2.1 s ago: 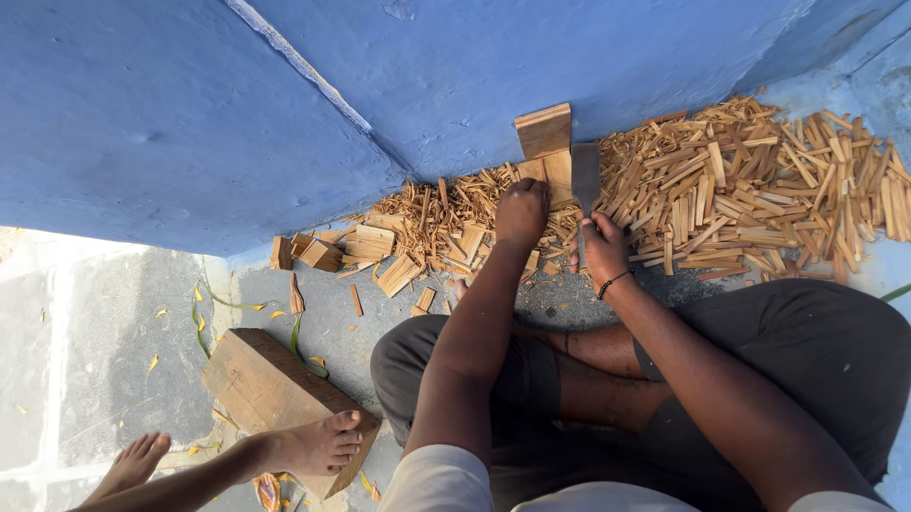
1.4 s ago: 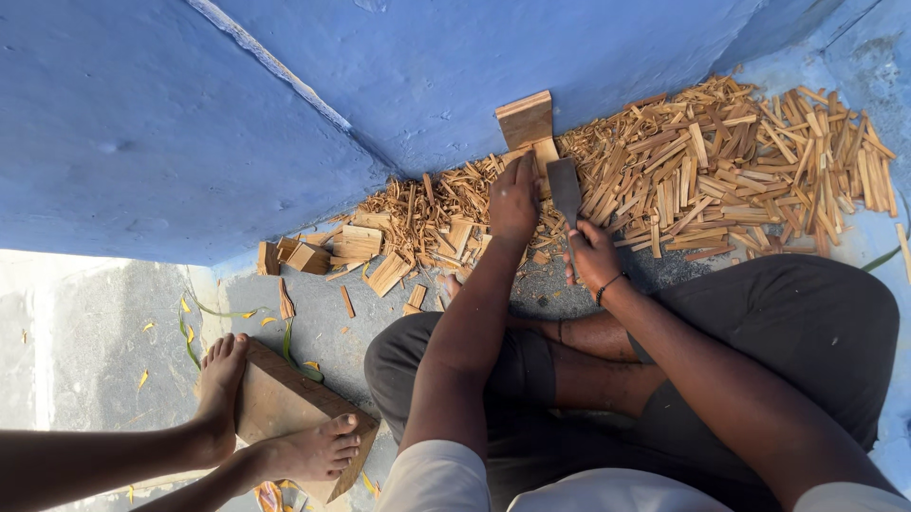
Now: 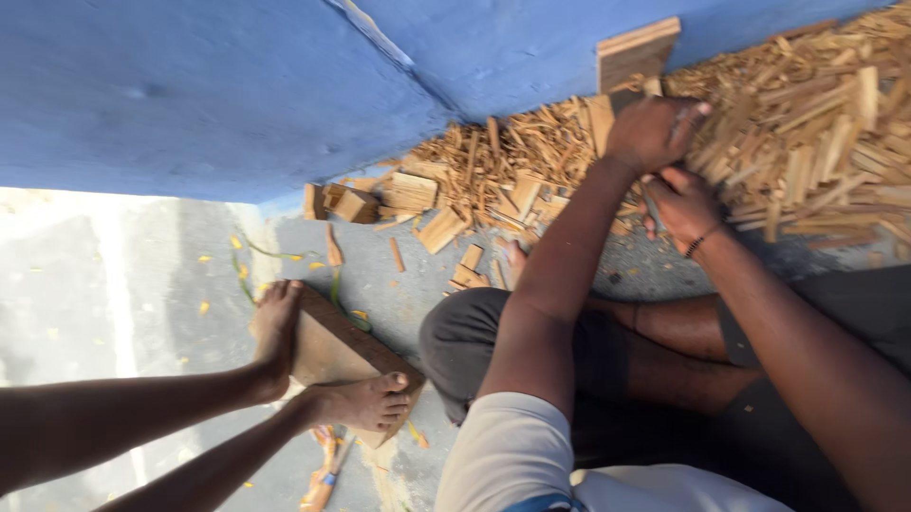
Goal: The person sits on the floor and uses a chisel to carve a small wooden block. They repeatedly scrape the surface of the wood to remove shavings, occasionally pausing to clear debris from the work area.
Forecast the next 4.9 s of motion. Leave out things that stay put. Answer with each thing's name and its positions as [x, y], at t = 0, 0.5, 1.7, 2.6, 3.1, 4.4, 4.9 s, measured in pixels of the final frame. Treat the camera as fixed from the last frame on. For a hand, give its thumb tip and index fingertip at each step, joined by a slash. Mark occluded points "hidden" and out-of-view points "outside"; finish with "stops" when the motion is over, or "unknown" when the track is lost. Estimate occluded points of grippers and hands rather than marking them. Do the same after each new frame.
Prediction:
wide flat chisel: [638, 149] [672, 137] [671, 145] [646, 184] [644, 179] [643, 162] [668, 215]
left hand: [708, 104]/[706, 106] [593, 70]/[599, 73] [621, 135]/[630, 109] [605, 121]/[619, 98] [616, 121]/[626, 98] [631, 168]/[627, 103] [615, 158]/[626, 106]
right hand: [645, 179]/[638, 185] [672, 167]/[658, 158] [666, 162]/[652, 161] [658, 195]/[640, 198] [655, 190]/[636, 193] [653, 176]/[637, 181] [669, 225]/[651, 234]

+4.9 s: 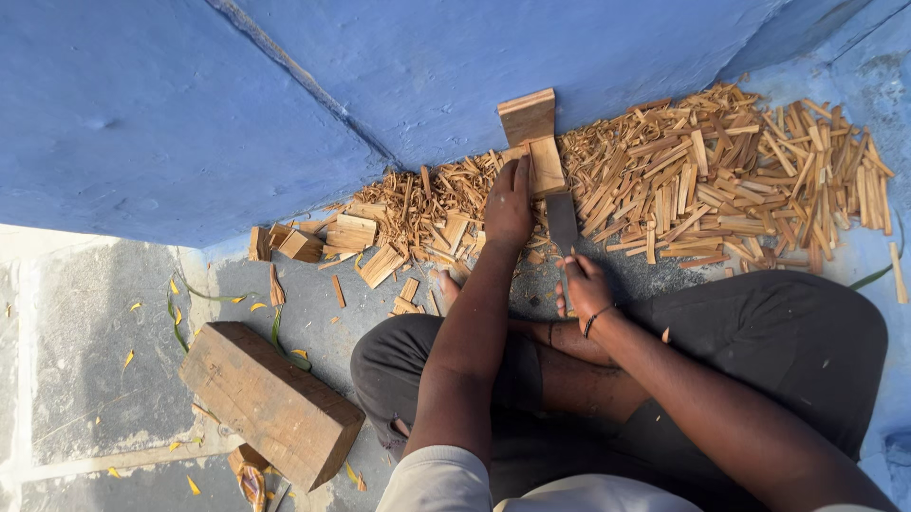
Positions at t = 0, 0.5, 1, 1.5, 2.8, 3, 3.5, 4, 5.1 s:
wide flat chisel: [567, 247] [559, 244] [568, 233] [674, 210] hidden hidden hidden [572, 239] [683, 258]
small thin wooden stick: [530, 155] [522, 180] [512, 216] hidden hidden hidden hidden hidden hidden
left hand: [519, 198]/[523, 154] [533, 167]/[524, 161] [534, 211]/[538, 200] [290, 373]/[280, 367] [345, 335]/[310, 329] [368, 326]/[325, 319] [332, 328]/[316, 308] [306, 313]/[300, 298] [584, 432]/[601, 395]
right hand: [568, 256]/[555, 264] [560, 256]/[550, 263] [566, 241]/[562, 244] [661, 219]/[652, 221] [557, 301]/[553, 302] [541, 311]/[538, 312] [550, 276]/[549, 277] [571, 254]/[567, 254] [661, 271]/[663, 261]

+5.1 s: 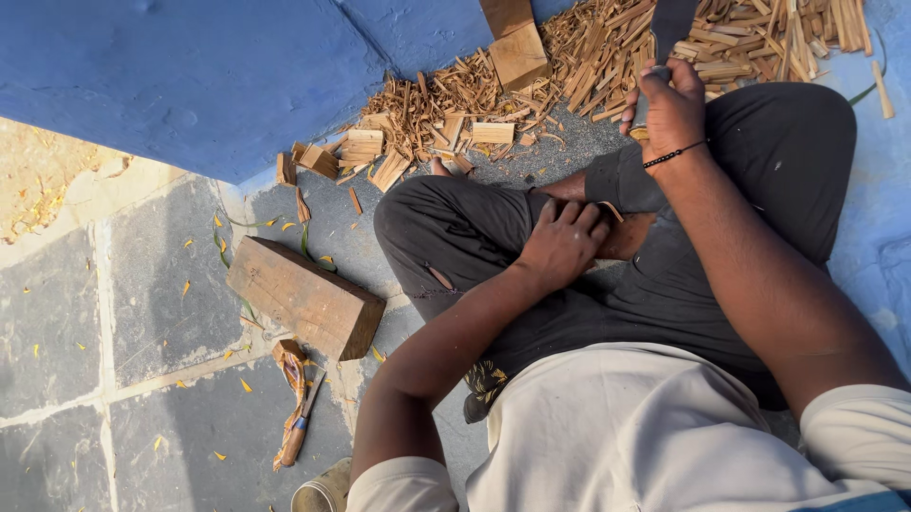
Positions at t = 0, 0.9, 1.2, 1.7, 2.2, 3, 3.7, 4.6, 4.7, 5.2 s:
wide flat chisel: [662, 54] [570, 57] [577, 73] [526, 101] [564, 75] [527, 107] [514, 97] [506, 110] stops
small thin wooden stick: hidden hidden hidden hidden hidden hidden hidden [658, 38] [669, 47] [698, 57]
left hand: [595, 257]/[605, 217] [615, 213]/[594, 212] [651, 200]/[637, 194] [649, 1]/outside [662, 3]/outside [623, 11]/outside [622, 42]/[635, 30] [649, 29]/[654, 25] [659, 30]/[667, 22] [698, 54]/[712, 31]
right hand: [643, 73]/[645, 66] [563, 96]/[560, 88] [564, 101]/[569, 92] [512, 142]/[518, 136] [516, 140]/[521, 130] [512, 168]/[516, 158] [502, 148]/[507, 135] [500, 155]/[505, 149] [498, 154]/[504, 146] [495, 164]/[507, 140]

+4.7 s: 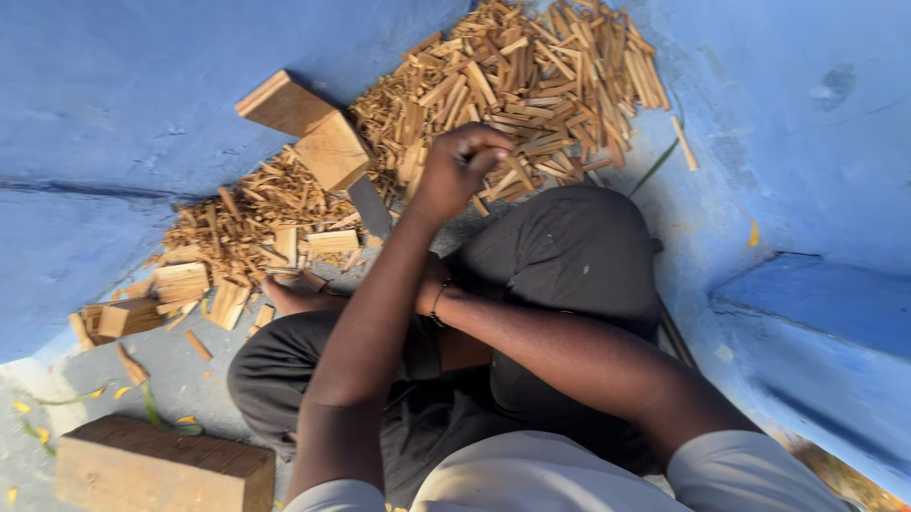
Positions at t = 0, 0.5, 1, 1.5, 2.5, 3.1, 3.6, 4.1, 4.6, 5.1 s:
wide flat chisel: [379, 226] [375, 240] [372, 245] [379, 244] [378, 231] [384, 227] [381, 230] [396, 236] [411, 210] [394, 192]
small thin wooden stick: [520, 171] [550, 210] [515, 242] [548, 199] hidden hidden hidden hidden hidden hidden
small thin wooden stick: hidden hidden hidden hidden hidden hidden [496, 140] [398, 148] [363, 154] [334, 159]
left hand: [504, 154]/[510, 147] [549, 206]/[556, 183] [558, 223]/[562, 199] [543, 188]/[541, 164] [466, 142]/[469, 119] [513, 183]/[506, 146] [487, 156]/[487, 132] [384, 154]/[384, 133] [347, 162]/[337, 163] [340, 194]/[341, 184]
right hand: [386, 274]/[390, 260] [384, 298]/[389, 265] [383, 296]/[392, 252] [385, 298]/[393, 264] [387, 278]/[398, 278] [382, 274]/[373, 255] [392, 277]/[394, 267] [386, 273]/[395, 256] [407, 251]/[416, 229] [397, 228]/[399, 212]

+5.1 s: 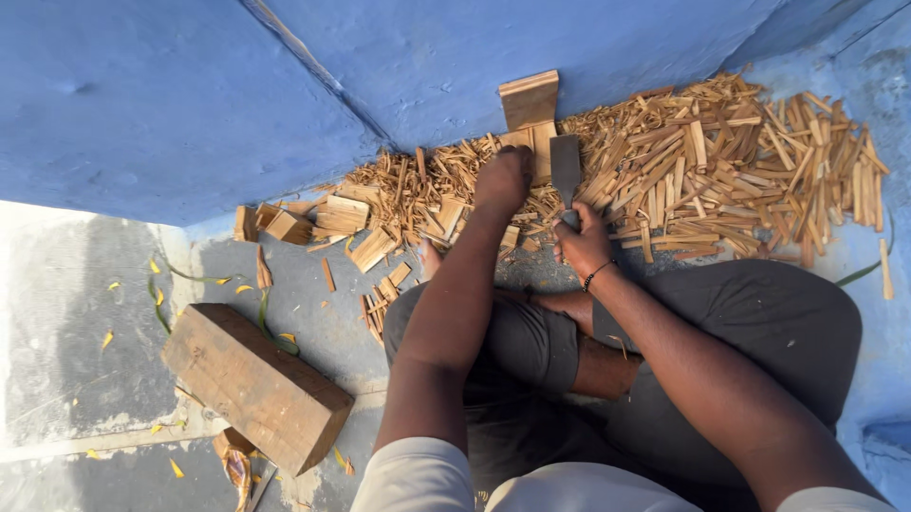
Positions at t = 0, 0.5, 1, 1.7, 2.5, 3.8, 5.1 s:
wide flat chisel: [567, 193] [559, 209] [561, 209] [558, 214] [546, 220] [546, 202] [556, 208]
left hand: [524, 174]/[527, 167] [524, 184]/[528, 174] [529, 187]/[531, 168] [551, 204]/[573, 225] [540, 214]/[555, 231] [546, 195]/[557, 221] [559, 200]/[573, 225]
right hand: [555, 225]/[559, 212] [545, 237]/[552, 228] [552, 230]/[554, 223] [566, 241]/[552, 236] [560, 245]/[553, 233] [557, 224]/[547, 226] [567, 231]/[555, 230]

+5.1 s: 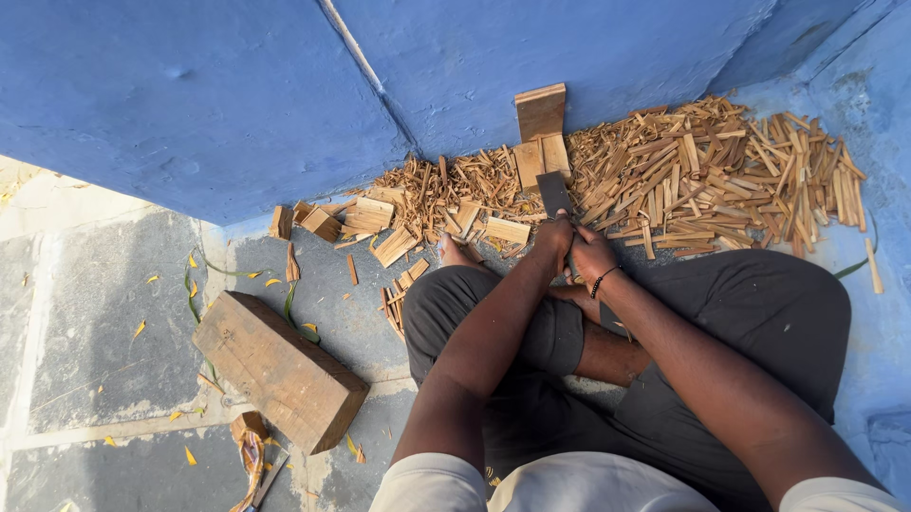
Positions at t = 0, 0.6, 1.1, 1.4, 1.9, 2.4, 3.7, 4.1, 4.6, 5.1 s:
wide flat chisel: [559, 215] [550, 214] [548, 201] [546, 190] [575, 172] [567, 199] [550, 221] [547, 207] [546, 203] [554, 188]
small thin wooden stick: [542, 155] [542, 155] [542, 155] [542, 155] [538, 151] [531, 153] [535, 161] [535, 161] [534, 162] [529, 136]
left hand: [562, 208]/[575, 233] [551, 206]/[561, 231] [549, 199]/[562, 223] [547, 193]/[556, 218] [544, 175]/[540, 183] [526, 177]/[529, 173] [551, 212]/[563, 239] [547, 203]/[557, 226] [546, 191]/[555, 217] [535, 181]/[539, 204]
right hand: [569, 236]/[558, 236] [555, 238]/[545, 232] [553, 235]/[544, 223] [549, 226]/[547, 216] [577, 194]/[566, 194] [569, 210]/[559, 212] [561, 243]/[550, 246] [556, 235]/[546, 235] [554, 225]/[547, 217] [561, 198]/[548, 204]

